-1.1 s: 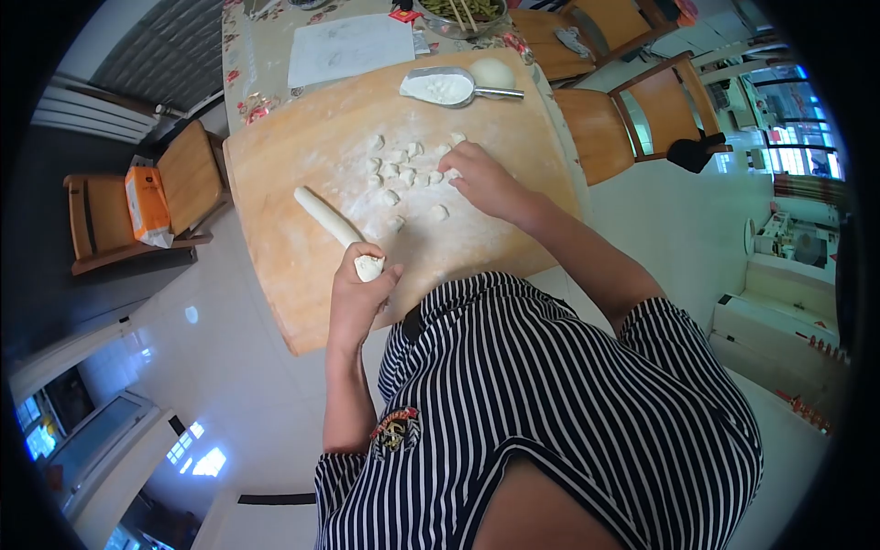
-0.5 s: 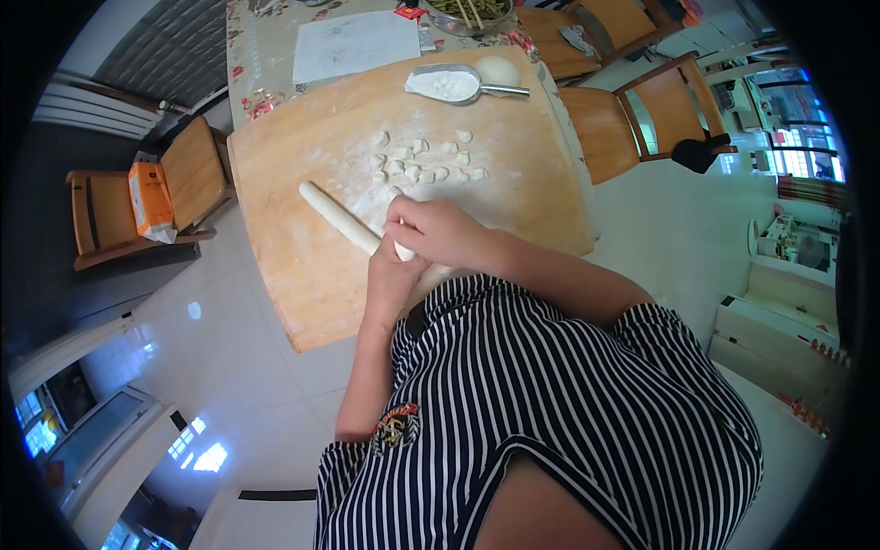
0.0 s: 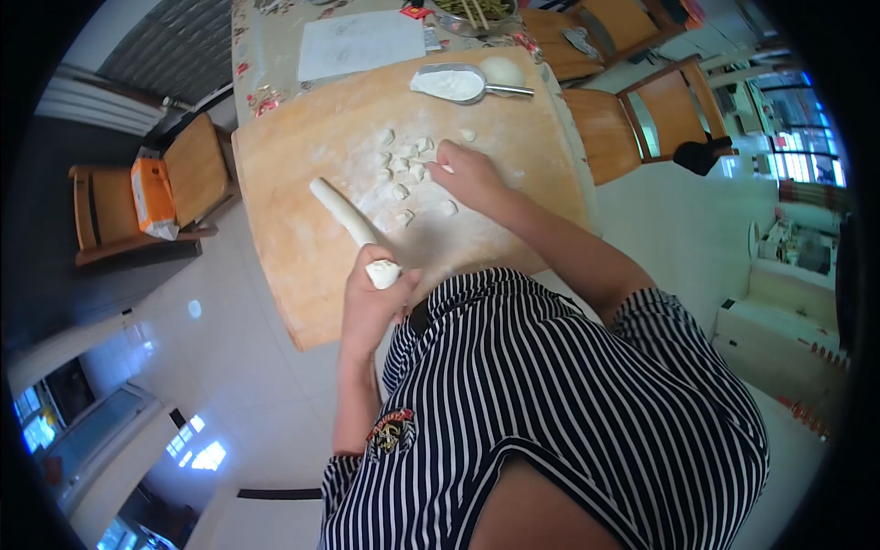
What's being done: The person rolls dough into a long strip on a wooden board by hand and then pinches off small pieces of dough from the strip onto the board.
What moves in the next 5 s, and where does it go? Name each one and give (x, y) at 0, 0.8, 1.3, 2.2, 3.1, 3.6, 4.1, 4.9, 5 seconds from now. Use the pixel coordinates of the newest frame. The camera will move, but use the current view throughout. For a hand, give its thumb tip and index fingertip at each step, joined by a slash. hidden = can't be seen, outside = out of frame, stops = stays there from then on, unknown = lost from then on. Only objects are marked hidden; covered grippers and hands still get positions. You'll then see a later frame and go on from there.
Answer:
small dough piece: hidden hidden (477, 176) (456, 196) stops
small dough piece: hidden hidden hidden hidden hidden (389, 212) (372, 196) (346, 172) (346, 172)
left hand: (415, 272)/(396, 258) (428, 247)/(412, 222) (415, 268)/(400, 262) (423, 248)/(411, 228) (419, 257)/(381, 207) (408, 257)/(395, 253) (381, 261)/(330, 220) (406, 271)/(391, 264) (387, 276)/(370, 265)
right hand: (430, 173)/(437, 165) (387, 230)/(396, 221) (466, 175)/(472, 170) (384, 248)/(394, 226) (370, 240)/(379, 232) (367, 220)/(381, 209) (363, 211)/(359, 203) (420, 157)/(429, 149) (429, 164)/(426, 153)

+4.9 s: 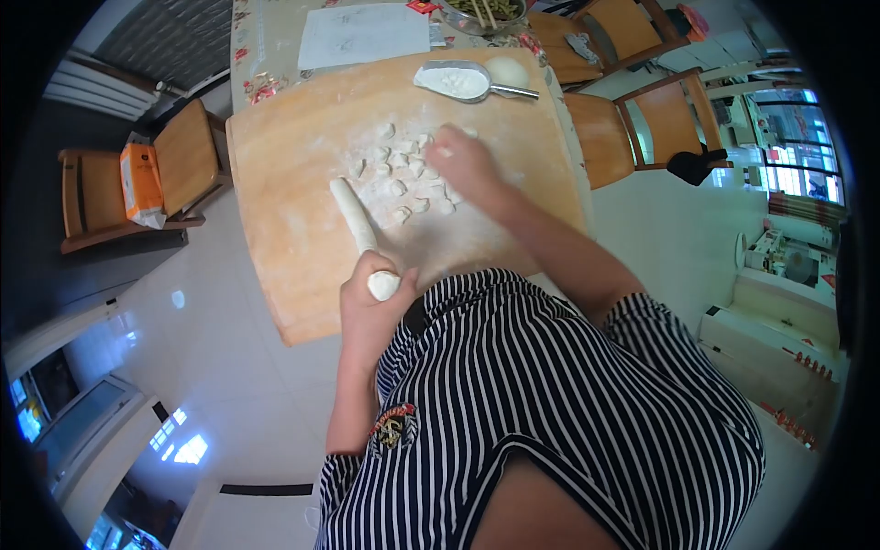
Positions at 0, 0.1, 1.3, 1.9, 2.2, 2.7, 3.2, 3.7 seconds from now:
long dough strip: (362, 231) (355, 230) (347, 238) (348, 232) (357, 227) (350, 255) (356, 242) (355, 255)
small dough piece: hidden hidden hidden hidden (384, 234) (356, 218) (332, 205) (332, 205)
left hand: (407, 270)/(392, 263) (387, 275)/(369, 263) (368, 278)/(349, 263) (410, 250)/(374, 209) (410, 247)/(404, 239) (375, 278)/(343, 244) (406, 252)/(386, 226) (392, 281)/(374, 264)
right hand: (422, 154)/(433, 146) (432, 161)/(430, 150) (391, 168)/(392, 157) (358, 228)/(370, 221) (363, 247)/(370, 229) (365, 197)/(357, 185) (366, 236)/(374, 229) (373, 195)/(369, 180)

